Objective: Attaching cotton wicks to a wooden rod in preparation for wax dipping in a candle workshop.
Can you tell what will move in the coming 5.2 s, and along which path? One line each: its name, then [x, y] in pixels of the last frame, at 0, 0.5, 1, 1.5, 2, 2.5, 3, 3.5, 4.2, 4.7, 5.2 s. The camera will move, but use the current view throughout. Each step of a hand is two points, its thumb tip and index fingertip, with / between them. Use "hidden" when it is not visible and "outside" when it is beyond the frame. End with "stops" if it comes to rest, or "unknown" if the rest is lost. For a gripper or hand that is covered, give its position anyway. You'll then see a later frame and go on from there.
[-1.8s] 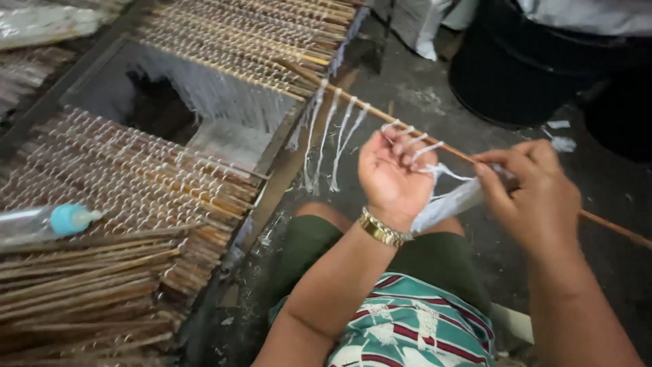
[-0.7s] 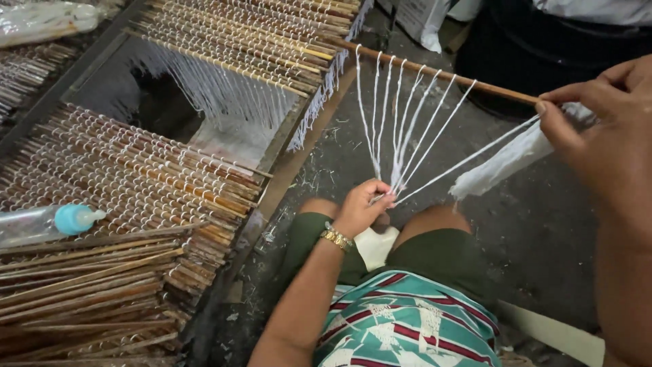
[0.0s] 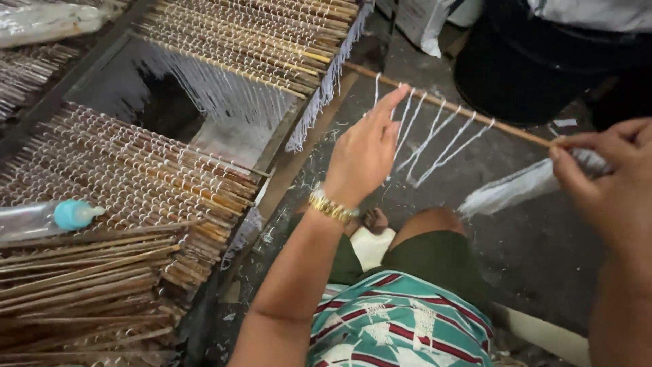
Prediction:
wooden rod with hanging wicks: [520, 134] [513, 148] [514, 148] [514, 146] [519, 125] [453, 157] [438, 148] [420, 142] [424, 137] [422, 142] [428, 140]
bundle of white cotton wicks: [525, 185] [519, 199] [520, 203] [517, 198] [520, 189] [481, 199] [494, 209] [485, 215] [488, 211] [494, 218] [501, 210]
left hand: [393, 126]/[401, 88] [411, 136]/[428, 105] [377, 112]/[383, 80] [409, 130]/[424, 101] [404, 231]/[404, 206] [448, 151]/[462, 152] [455, 168]/[462, 169] [477, 188]/[491, 188] [463, 168]/[476, 175] [466, 171]/[475, 169] [444, 161]/[448, 159]
right hand: [557, 146]/[563, 135] [549, 161]/[555, 151] [550, 163]/[556, 151] [549, 162]/[558, 150] [559, 139]/[567, 128] [516, 192]/[510, 175] [515, 186]/[513, 180] [519, 185]/[507, 178] [502, 182]/[513, 183] [513, 180]/[515, 176] [545, 190]/[519, 171]

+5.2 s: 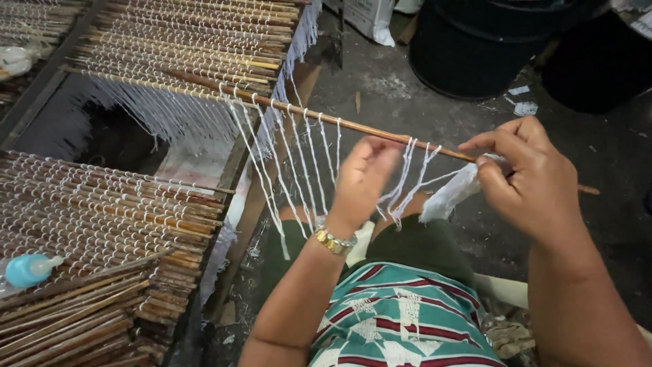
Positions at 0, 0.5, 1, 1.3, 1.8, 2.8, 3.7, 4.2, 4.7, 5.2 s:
wooden rod with hanging wicks: [377, 133] [361, 127] [375, 127] [425, 65] [416, 105] [345, 95] [327, 97] [323, 96] [315, 94] [298, 98]
bundle of white cotton wicks: [455, 189] [443, 195] [443, 191] [485, 166] [475, 155] [470, 176] [451, 186] [460, 191] [459, 195] [441, 189]
left hand: [393, 151]/[399, 148] [384, 144]/[389, 165] [348, 133]/[353, 142] [342, 164]/[355, 188] [434, 160]/[444, 150] [457, 163]/[466, 163] [414, 149]/[426, 157] [431, 154]/[442, 160] [422, 162]/[421, 151] [399, 152]/[410, 167]
right hand: [490, 163]/[465, 149] [458, 160]/[456, 152] [457, 157]/[462, 147] [521, 90]/[520, 91] [511, 140]/[487, 106] [496, 151]/[486, 150] [473, 165]/[480, 153] [484, 163]/[483, 152] [473, 169]/[483, 159] [477, 171]/[458, 153]

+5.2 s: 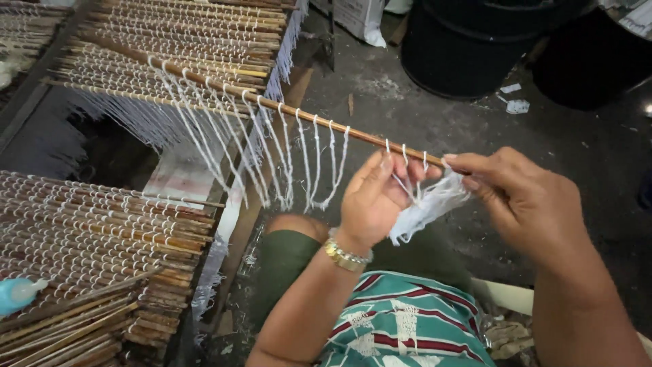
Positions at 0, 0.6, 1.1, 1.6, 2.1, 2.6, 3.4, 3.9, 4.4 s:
wooden rod with hanging wicks: [285, 109] [307, 105] outside [361, 45] [351, 47] [290, 90] [291, 96] [286, 98] [254, 109]
bundle of white cotton wicks: [435, 199] [437, 187] [500, 126] [476, 159] [480, 141] [449, 195] [439, 196] [442, 192] [437, 188]
left hand: [390, 162]/[402, 177] [368, 142]/[376, 154] [374, 203]/[372, 207] [417, 176]/[431, 163] [418, 253]/[418, 243] [451, 160]/[460, 146] [413, 156]/[431, 157] [427, 164]/[439, 164] [383, 145]/[398, 141]
right hand: [471, 179]/[451, 162] [465, 159]/[457, 151] [561, 46]/[555, 37] [514, 88]/[514, 77] [509, 103]/[509, 85] [495, 156]/[474, 148] [479, 166]/[472, 155] [468, 164]/[466, 146] [477, 175]/[469, 166]

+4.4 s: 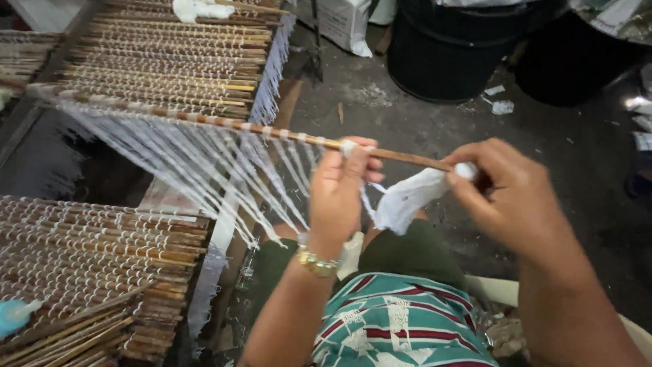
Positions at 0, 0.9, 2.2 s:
wooden rod with hanging wicks: [234, 124] [164, 128] [205, 110]
bundle of white cotton wicks: [418, 191] [439, 242] [412, 264]
left hand: [361, 152]/[376, 148] [286, 147]/[301, 143] [361, 169]/[369, 174]
right hand: [454, 177]/[446, 168] [377, 257]/[373, 245] [423, 163]/[406, 144]

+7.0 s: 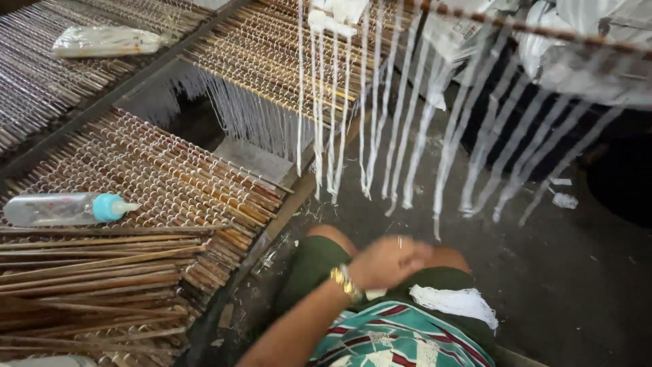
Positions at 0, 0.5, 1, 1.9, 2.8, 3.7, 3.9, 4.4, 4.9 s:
wooden rod with hanging wicks: hidden hidden hidden [258, 101] [262, 105] [278, 110] stops
left hand: [422, 264]/[421, 258] [411, 297]/[414, 291] [412, 298]/[417, 297] [410, 301]/[416, 298] [407, 301]/[414, 301] [403, 309]/[409, 306] [418, 313]/[423, 306] [458, 333]/[475, 314] [464, 322]/[469, 310]

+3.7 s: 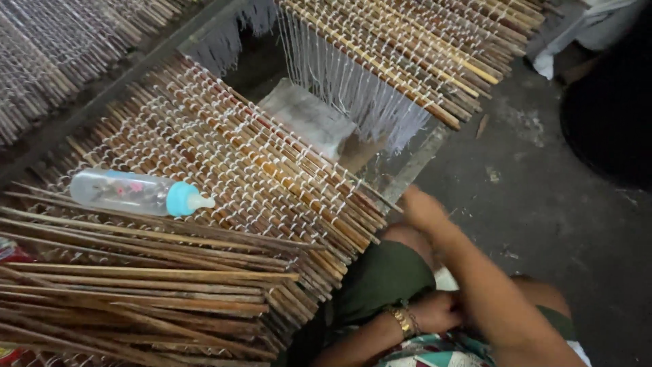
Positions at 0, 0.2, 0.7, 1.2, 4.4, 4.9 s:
bundle of white cotton wicks: [579, 353] [579, 353] [579, 353] [579, 353] [545, 331] [555, 348]
left hand: [468, 317]/[474, 314] [484, 325]/[491, 317] [528, 359]/[557, 346] [531, 341]/[540, 331] [522, 253]/[502, 224] [509, 244]/[517, 229]
right hand: [397, 203]/[398, 196] [507, 224]/[503, 218] outside [462, 279]/[450, 257] unknown

